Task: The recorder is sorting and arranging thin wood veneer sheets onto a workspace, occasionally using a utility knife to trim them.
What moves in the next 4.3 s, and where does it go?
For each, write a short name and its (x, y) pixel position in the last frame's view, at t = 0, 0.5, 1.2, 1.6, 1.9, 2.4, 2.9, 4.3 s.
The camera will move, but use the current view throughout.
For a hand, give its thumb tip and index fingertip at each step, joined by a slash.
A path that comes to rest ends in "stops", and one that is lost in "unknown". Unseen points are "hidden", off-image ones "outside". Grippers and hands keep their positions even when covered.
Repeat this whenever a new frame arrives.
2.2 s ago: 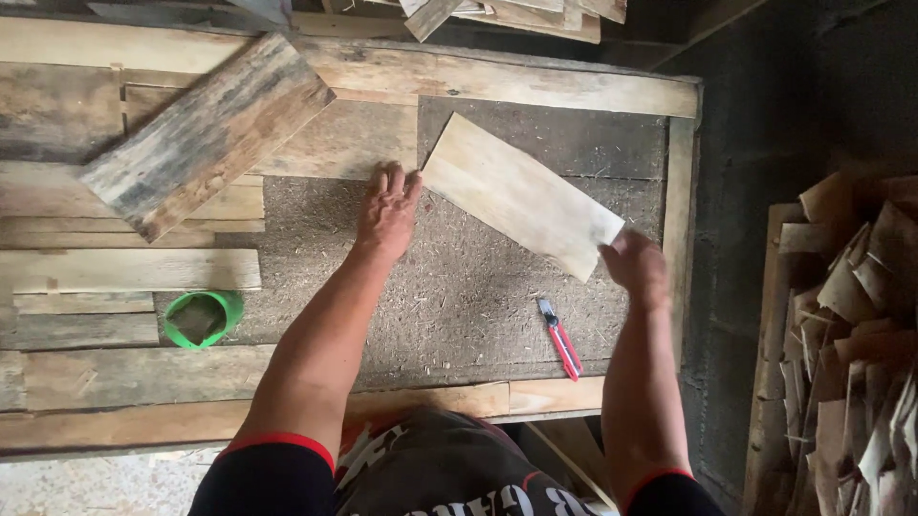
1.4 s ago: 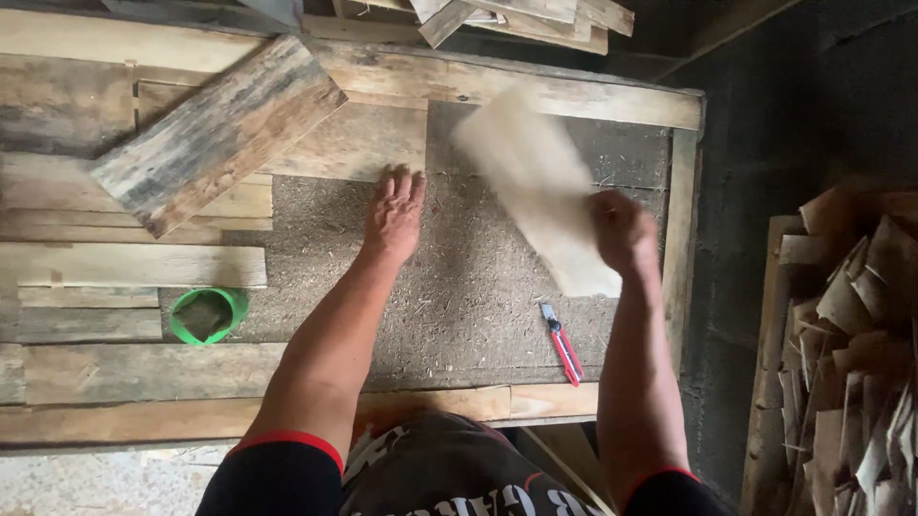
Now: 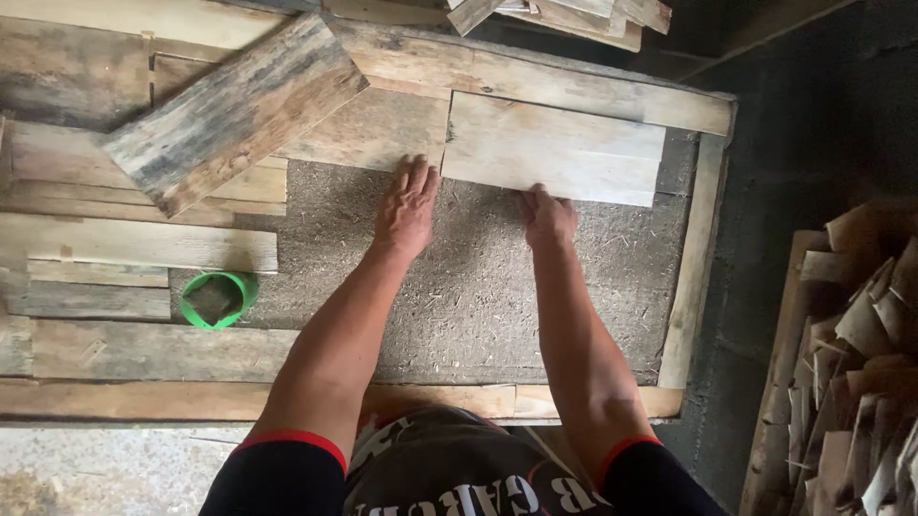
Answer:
right hand: (541, 187)/(544, 182) (542, 182)/(548, 176) (543, 185)/(538, 192) (564, 196)/(553, 198) (567, 199)/(558, 200) (554, 187)/(548, 188) (501, 135)/(529, 88) (499, 127)/(531, 87)

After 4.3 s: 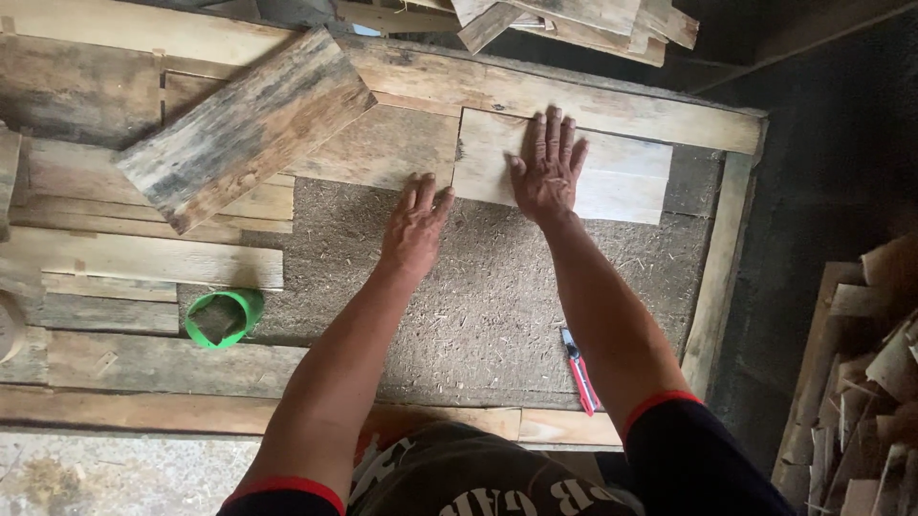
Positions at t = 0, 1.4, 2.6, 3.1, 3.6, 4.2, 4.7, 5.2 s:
left hand: (414, 222)/(451, 185) (421, 229)/(447, 186) (411, 228)/(441, 185) (419, 228)/(453, 188) (412, 226)/(448, 184) (417, 220)/(439, 177) (415, 222)/(448, 182) (421, 203)/(448, 185)
right hand: (507, 153)/(541, 112) (621, 208)/(659, 201) (625, 212)/(663, 205) (623, 214)/(661, 204) (621, 212)/(658, 202) (623, 214)/(660, 201) (621, 213)/(660, 203) (630, 216)/(654, 199)

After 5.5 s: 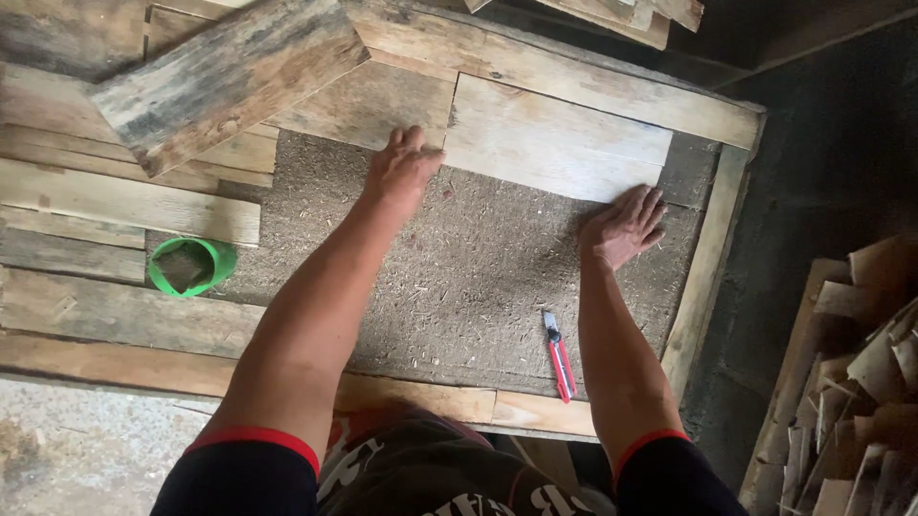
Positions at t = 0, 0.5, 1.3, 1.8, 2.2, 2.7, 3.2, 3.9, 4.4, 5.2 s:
left hand: (415, 168)/(440, 154) (417, 163)/(444, 157) (407, 176)/(449, 148) (420, 182)/(447, 144) (423, 188)/(448, 140) (423, 191)/(446, 142) (424, 189)/(449, 140) (410, 183)/(428, 128) (413, 286)/(423, 254) (405, 331)/(412, 296)
right hand: (627, 196)/(651, 183) (627, 198)/(652, 181) (631, 192)/(653, 179) (625, 193)/(656, 175) (635, 192)/(664, 175) (636, 191)/(665, 173) (638, 184)/(665, 170) (644, 183)/(678, 178) (636, 182)/(686, 176) (554, 258)/(590, 251)

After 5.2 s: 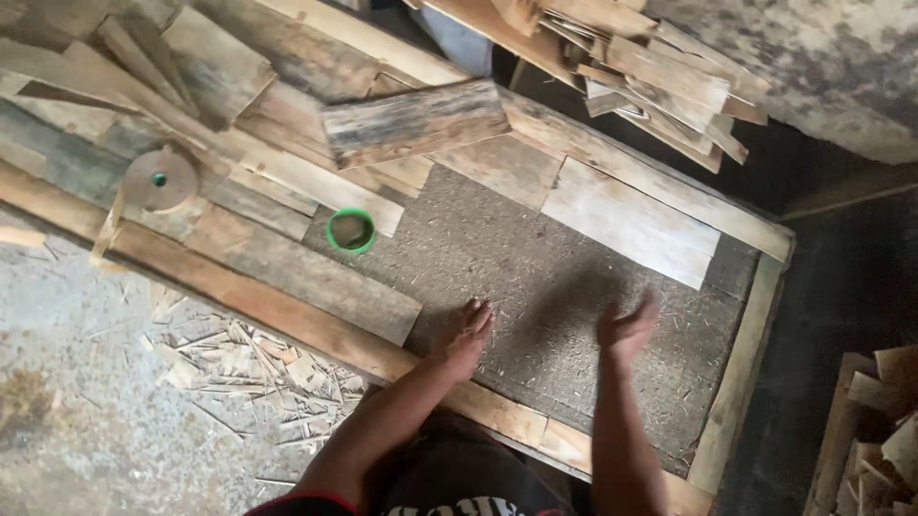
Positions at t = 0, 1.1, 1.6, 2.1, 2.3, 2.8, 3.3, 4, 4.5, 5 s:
small piece of brown paper tape: hidden hidden hidden (246, 243) (261, 242) (291, 236) (329, 229) (329, 217) (348, 220) hidden
left hand: (478, 343)/(491, 312) (180, 245)/(168, 234) (196, 220)/(158, 200) (253, 246)/(242, 237) (260, 245)/(252, 240) (262, 243)/(262, 240) (328, 236)/(329, 217) (321, 211)/(317, 190) (311, 201)/(313, 182) (344, 219)/(315, 205)
right hand: (617, 297)/(652, 287) (492, 325)/(516, 295) (492, 317)/(517, 285) (486, 308)/(514, 283) (485, 306)/(511, 288) (459, 276)/(462, 275) (340, 240)/(341, 235) (355, 214)/(343, 224) (354, 224)/(354, 236) (363, 223)/(371, 230)

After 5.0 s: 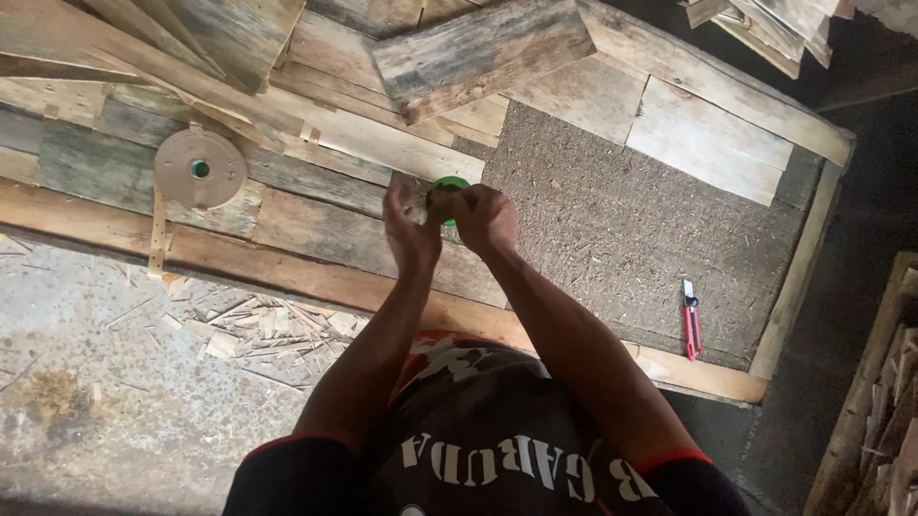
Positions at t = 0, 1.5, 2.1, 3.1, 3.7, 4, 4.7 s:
small piece of brown paper tape: hidden (443, 197) (445, 205) (565, 213) (626, 192) (644, 171) (642, 136)
left hand: (440, 198)/(396, 180) (431, 198)/(411, 172) (430, 202)/(422, 177) (563, 214)/(555, 205) (623, 196)/(617, 185) (648, 173)/(635, 163) (669, 169)/(657, 120)
right hand: (457, 199)/(460, 204) (471, 204)/(468, 174) (461, 237)/(451, 192) (578, 216)/(572, 214) (656, 185)/(645, 186) (663, 167)/(658, 167) (665, 103)/(655, 102)

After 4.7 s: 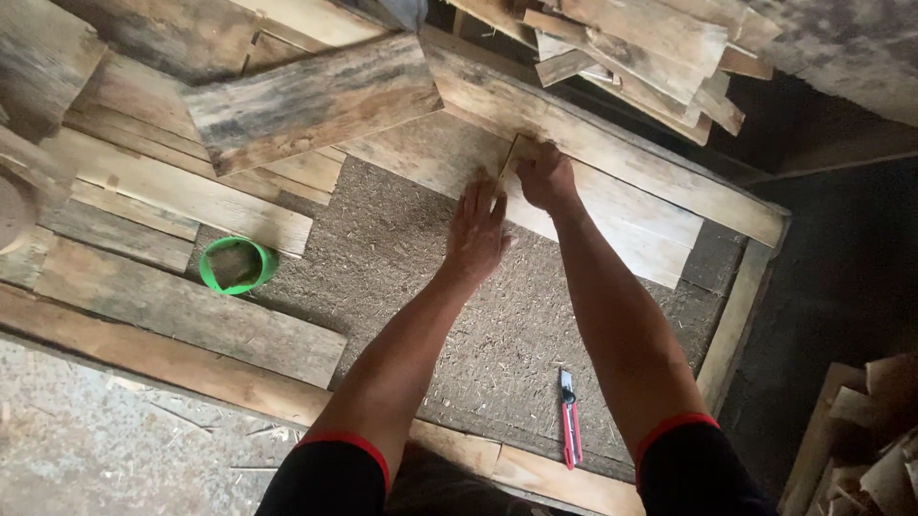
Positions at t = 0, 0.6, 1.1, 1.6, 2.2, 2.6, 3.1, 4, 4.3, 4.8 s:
small piece of brown paper tape: (494, 200) (508, 164) (506, 166) (501, 165) (500, 165) (500, 161) (500, 161) (500, 161) (500, 161) hidden
right hand: (519, 162)/(513, 159) (516, 159)/(512, 159) (516, 157)/(509, 160) (509, 158)/(507, 155) (506, 160)/(510, 153) (522, 152)/(521, 148) (519, 143)/(526, 142) (511, 146)/(519, 141) (520, 140)/(526, 143) (501, 175)/(533, 133)

